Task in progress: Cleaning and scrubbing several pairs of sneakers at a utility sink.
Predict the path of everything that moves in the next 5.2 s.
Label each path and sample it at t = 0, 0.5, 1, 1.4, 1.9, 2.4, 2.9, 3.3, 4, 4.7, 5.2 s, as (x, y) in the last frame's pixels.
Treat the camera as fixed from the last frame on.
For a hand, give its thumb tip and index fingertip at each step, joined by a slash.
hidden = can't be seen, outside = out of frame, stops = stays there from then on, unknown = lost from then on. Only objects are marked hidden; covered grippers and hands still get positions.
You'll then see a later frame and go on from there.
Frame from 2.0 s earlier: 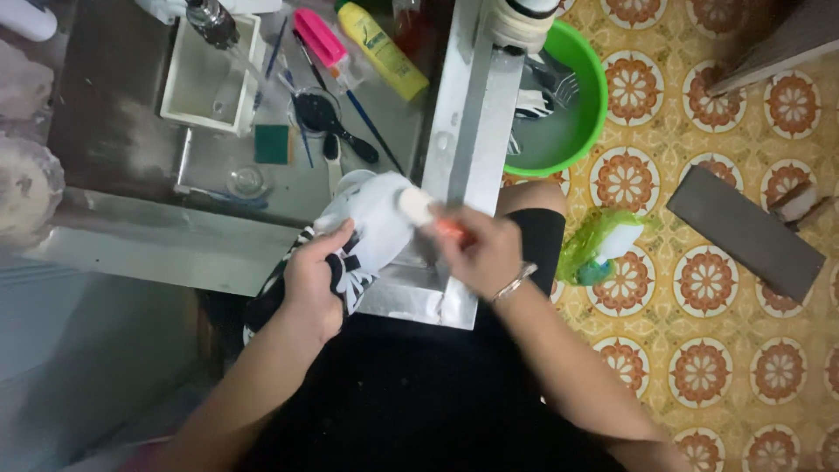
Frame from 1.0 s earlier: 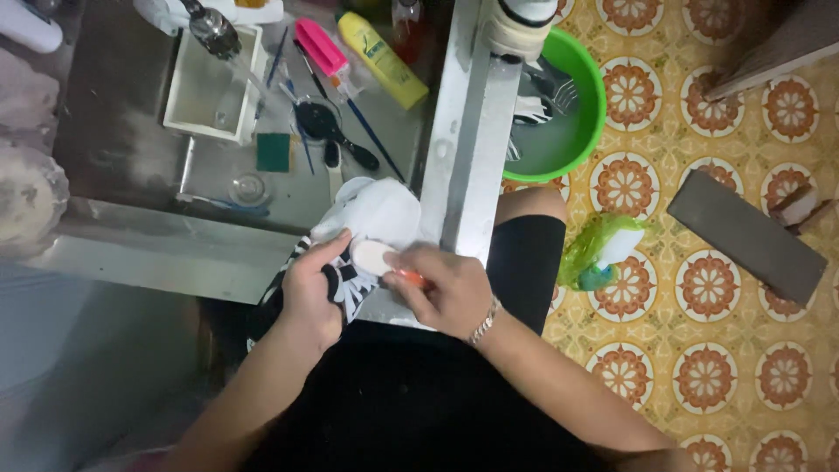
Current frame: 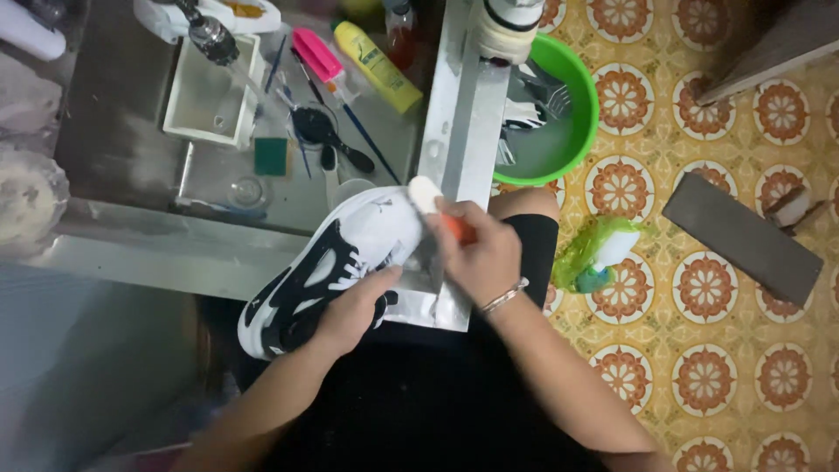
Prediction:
black and white Puma sneaker: (330, 266) (333, 269) (334, 272) (339, 269) (340, 277) (335, 270) (333, 256) (296, 202) (296, 116) (261, 119) (276, 116)
orange-handled white scrub brush: (439, 212) (449, 217) (426, 235) (449, 215) (455, 232) (425, 251) (406, 236) (411, 147) hidden hidden hidden
left hand: (385, 273)/(403, 269) (394, 280)/(408, 272) (399, 287)/(407, 258) (397, 282)/(406, 262) (403, 289)/(410, 260) (396, 283)/(408, 264) (387, 281)/(403, 280) (310, 227)/(322, 220) (282, 109)/(295, 91) (231, 119)/(245, 100) (241, 108)/(253, 90)
right hand: (423, 231)/(429, 217) (430, 231)/(438, 221) (425, 237)/(435, 227) (425, 236)/(437, 228) (442, 247)/(447, 230) (430, 254)/(434, 238) (418, 249)/(420, 233) (419, 181)/(410, 155) (330, 62)/(315, 70) (256, 81)/(273, 75) (294, 94)/(287, 87)

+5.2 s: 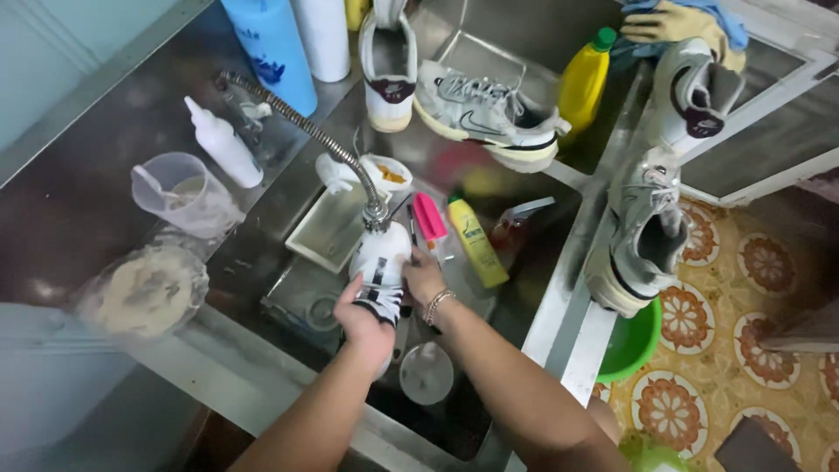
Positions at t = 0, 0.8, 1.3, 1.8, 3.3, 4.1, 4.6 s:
black and white Puma sneaker: (380, 282) (379, 283) (380, 288) (379, 291) (367, 282) (373, 310) (380, 307)
flexible chrome faucet sprayer: (376, 216) (373, 215) (356, 236) (357, 241) (362, 227) stops
left hand: (358, 276)/(372, 261) (354, 283)/(367, 268) (352, 281)/(365, 265) (352, 280)/(365, 264) (339, 287)/(356, 268) (360, 269)/(327, 257) (388, 248)/(372, 247)
right hand: (399, 266)/(394, 256) (390, 220)/(392, 187) (374, 240)/(358, 217) (372, 246)/(355, 224) (371, 262)/(365, 266) (384, 287)/(383, 276) (380, 293)/(376, 283)

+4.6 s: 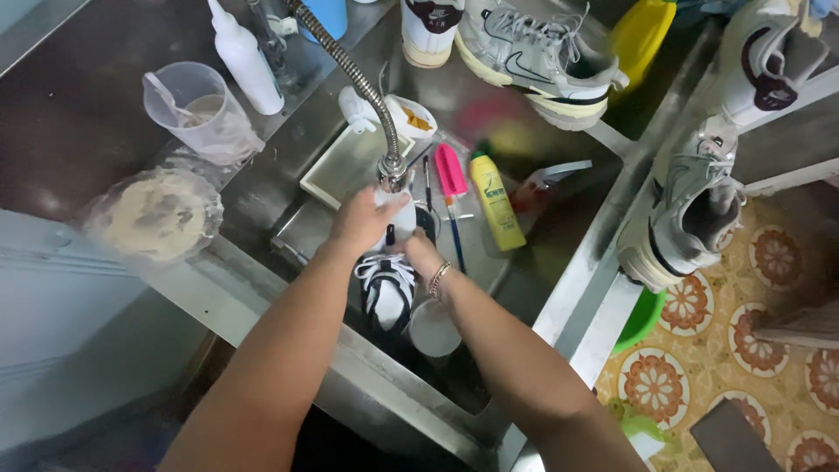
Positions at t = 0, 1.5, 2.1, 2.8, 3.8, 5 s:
black and white Puma sneaker: (389, 262) (387, 258) (391, 257) (395, 239) (409, 208) (423, 198)
left hand: (408, 202)/(389, 199) (382, 193)/(386, 182) (388, 192)/(386, 182) (409, 199)/(399, 176) (366, 202)/(367, 201) (387, 197)/(398, 200)
right hand: (390, 248)/(385, 238) (370, 249)/(397, 243) (377, 250)/(394, 247) (393, 223)/(407, 206) (410, 198)/(416, 196) (424, 190)/(427, 191)

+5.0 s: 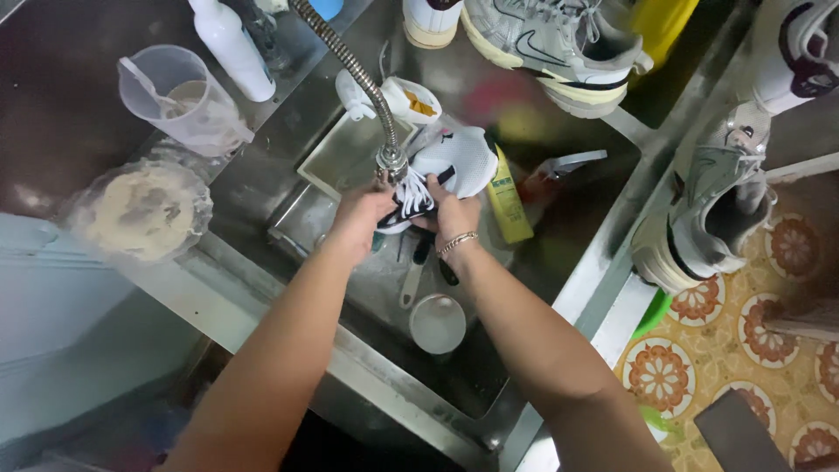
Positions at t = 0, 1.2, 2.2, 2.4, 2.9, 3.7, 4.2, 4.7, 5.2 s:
black and white Puma sneaker: (427, 184) (487, 193) (507, 180) (498, 198) (524, 183) (460, 191) (420, 248) (432, 236) (432, 232)
flexible chrome faucet sprayer: (391, 163) (391, 163) (391, 163) (391, 163) (424, 133) (436, 119) (436, 128) stops
left hand: (390, 182)/(401, 185) (406, 210)/(412, 192) (437, 191)/(443, 214) (430, 196)/(445, 189) (408, 120)/(421, 120) (452, 130)/(445, 107) (422, 134)/(439, 102) (430, 151)/(438, 126) (432, 139)/(438, 109)
right hand: (429, 176)/(432, 176) (486, 190)/(483, 187) (521, 175)/(543, 164) (522, 181)/(532, 165) (527, 197)/(543, 185) (462, 188)/(457, 192) (427, 207)/(431, 217) (444, 190)/(430, 192) (439, 183)/(429, 173)

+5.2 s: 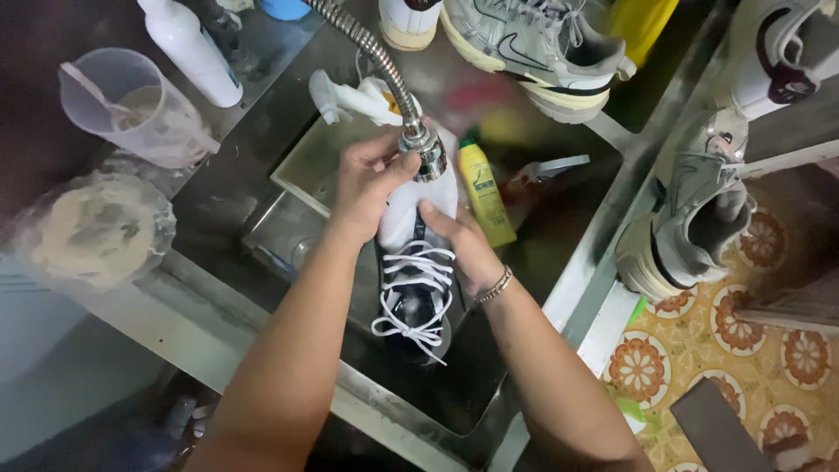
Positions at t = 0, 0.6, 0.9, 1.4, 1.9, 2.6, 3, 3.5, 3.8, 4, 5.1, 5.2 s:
black and white Puma sneaker: (418, 252) (421, 258) (420, 265) (423, 263) (418, 250) (429, 220) (446, 201) (455, 192) (459, 189) (456, 193) (480, 178) (483, 178)
flexible chrome faucet sprayer: (422, 152) (424, 152) (423, 153) (422, 158) (421, 161) (422, 166) (420, 169) (419, 172) (418, 172) (417, 171) (408, 163) (400, 161)
left hand: (418, 160)/(424, 128) (419, 157)/(427, 128) (414, 159)/(424, 132) (415, 163)/(421, 139) (412, 168)/(421, 136) (411, 174)/(419, 144) (412, 178)/(420, 147) (407, 184)/(413, 153) (406, 185)/(413, 152) (406, 184)/(412, 152) (383, 174)/(397, 150) (380, 168)/(392, 146)
right hand: (425, 203)/(415, 190) (408, 231)/(411, 221) (411, 240)/(408, 236) (414, 234)/(416, 218) (419, 217)/(421, 203) (444, 194)/(448, 184) (463, 174)/(473, 166) (473, 167)/(486, 161) (479, 166)/(488, 159) (477, 168)/(482, 163) (504, 157)/(515, 155) (506, 158)/(522, 151)

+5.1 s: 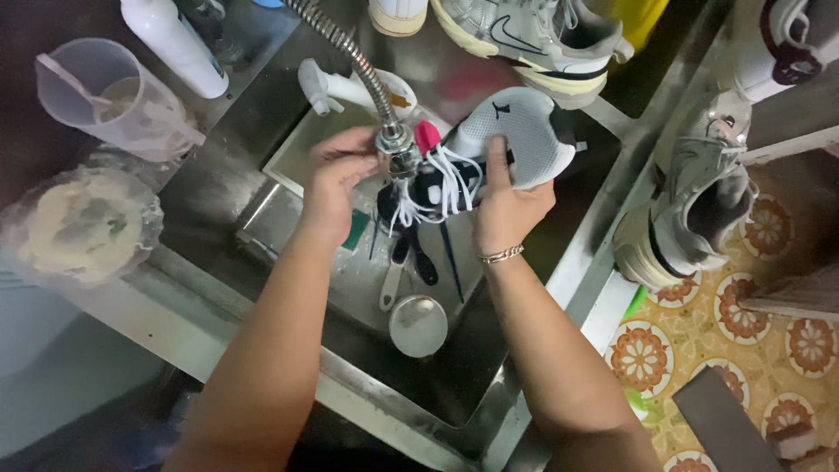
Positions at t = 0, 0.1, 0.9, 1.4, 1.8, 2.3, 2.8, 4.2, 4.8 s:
black and white Puma sneaker: (472, 164) (475, 164) (450, 178) (407, 156) (395, 175) (407, 180) stops
flexible chrome faucet sprayer: (397, 151) (390, 149) (373, 153) stops
left hand: (371, 163)/(386, 137) (370, 157)/(382, 133) (379, 170)/(377, 186) (369, 196)/(368, 206) (359, 186)/(360, 181) (405, 167)/(404, 175) (397, 179)/(396, 171) (406, 175)/(401, 164) (404, 165)/(387, 169)
right hand: (496, 142)/(508, 140) (498, 143)/(515, 135) (480, 162)/(486, 156) (405, 175)/(430, 141) (391, 199)/(422, 164) (403, 185)/(413, 156) (400, 186)/(408, 157) (415, 179)/(408, 169) (407, 182)/(393, 180)

